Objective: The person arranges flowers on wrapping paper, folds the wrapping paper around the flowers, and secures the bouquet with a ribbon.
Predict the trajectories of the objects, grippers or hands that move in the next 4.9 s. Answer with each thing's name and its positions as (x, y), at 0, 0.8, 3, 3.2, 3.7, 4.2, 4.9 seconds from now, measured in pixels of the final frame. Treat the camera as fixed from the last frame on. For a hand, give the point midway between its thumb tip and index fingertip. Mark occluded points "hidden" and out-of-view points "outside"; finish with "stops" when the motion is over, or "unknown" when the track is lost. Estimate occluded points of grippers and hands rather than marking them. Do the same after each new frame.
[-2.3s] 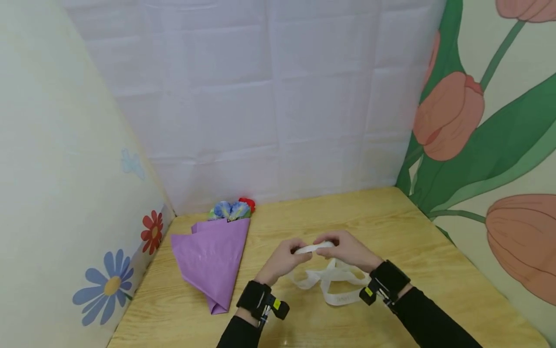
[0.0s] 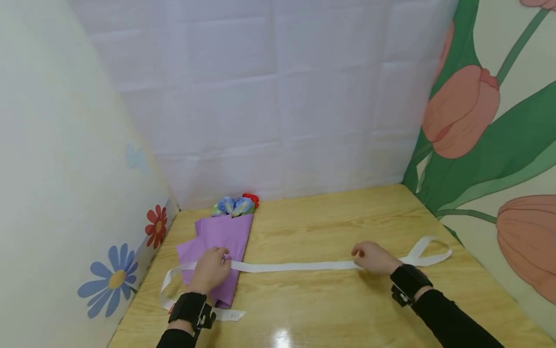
flower bouquet wrapped in purple paper: (222, 246) (222, 246) (286, 211) (291, 211) (310, 208) (306, 220) (309, 256)
white ribbon: (304, 266) (316, 264) (303, 279) (366, 254) stops
right hand: (348, 260) (238, 262) (281, 221) (286, 221) (297, 222) (297, 238) (315, 263)

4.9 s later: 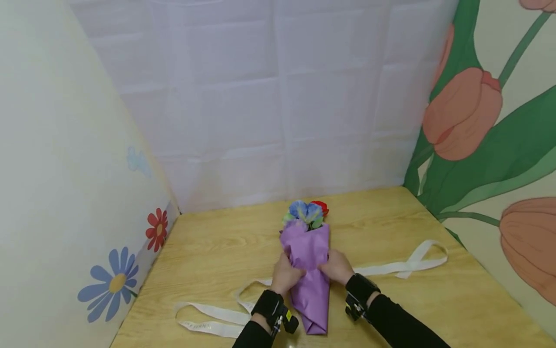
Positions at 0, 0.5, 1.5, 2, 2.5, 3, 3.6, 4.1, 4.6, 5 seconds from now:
flower bouquet wrapped in purple paper: (308, 259) (311, 257) (309, 248) (308, 247) (307, 254) stops
white ribbon: (361, 272) (361, 272) (361, 272) (361, 272) (361, 272) (336, 263) (332, 257) (329, 244) (342, 233) (331, 241)
left hand: (290, 265) (276, 263) (288, 253) (305, 256) (292, 268) (272, 268) (258, 275) (223, 269) (278, 233) (299, 237)
right hand: (314, 266) (332, 257) (303, 252) (301, 254) (315, 268) (331, 262) (353, 261) (385, 249) (335, 226) (315, 225)

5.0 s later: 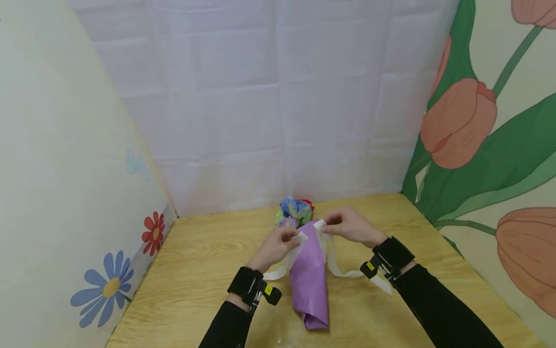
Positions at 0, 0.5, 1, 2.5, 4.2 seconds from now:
white ribbon: (323, 247) (310, 245) (304, 254) (304, 258) (305, 267)
left hand: (296, 242) (294, 241) (292, 240) (295, 253) (249, 265)
right hand: (312, 230) (291, 228) (297, 255) (297, 251) (336, 263)

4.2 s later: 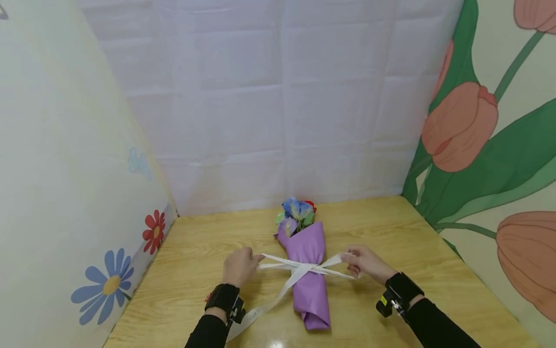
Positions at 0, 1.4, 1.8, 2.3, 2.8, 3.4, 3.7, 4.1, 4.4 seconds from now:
white ribbon: (306, 268) (315, 263) (315, 261) (309, 270) stops
left hand: (249, 265) (219, 275) (216, 279) (208, 280) (270, 276) (244, 281) (246, 268) (279, 242) (288, 250)
right hand: (336, 264) (398, 244) (407, 234) (411, 250) (327, 278) (348, 277) (355, 268) (339, 250) (325, 237)

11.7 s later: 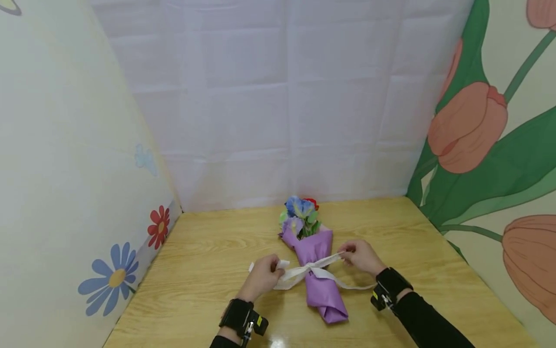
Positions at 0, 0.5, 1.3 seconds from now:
left hand: (273, 274) (275, 276) (302, 256)
right hand: (334, 257) (340, 253) (309, 234)

